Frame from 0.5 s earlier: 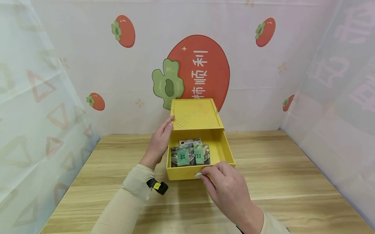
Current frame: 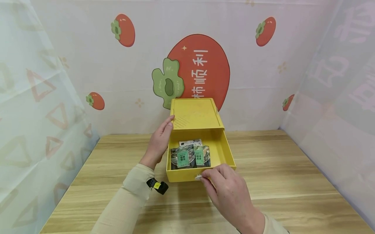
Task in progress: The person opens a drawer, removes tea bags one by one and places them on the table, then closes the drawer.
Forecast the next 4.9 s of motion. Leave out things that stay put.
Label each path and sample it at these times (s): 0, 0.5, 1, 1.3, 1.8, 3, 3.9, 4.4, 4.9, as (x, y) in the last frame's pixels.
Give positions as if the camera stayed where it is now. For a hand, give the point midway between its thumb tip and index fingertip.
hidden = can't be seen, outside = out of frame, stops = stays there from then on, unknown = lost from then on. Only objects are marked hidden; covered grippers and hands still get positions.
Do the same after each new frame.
right hand: (198, 179) (198, 179) (197, 179) (198, 179) (197, 180) (205, 158) (194, 160) (189, 161) (184, 162)

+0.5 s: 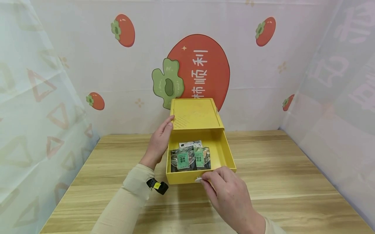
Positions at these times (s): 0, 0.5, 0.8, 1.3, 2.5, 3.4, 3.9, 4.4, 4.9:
black tea bag with green label: (183, 159) (183, 159) (183, 159) (183, 159) (183, 159) (183, 159) (181, 159) (181, 156) (184, 152)
right hand: (199, 182) (198, 182) (198, 182) (197, 183) (205, 161) (194, 162) (189, 163) (184, 164) (185, 159)

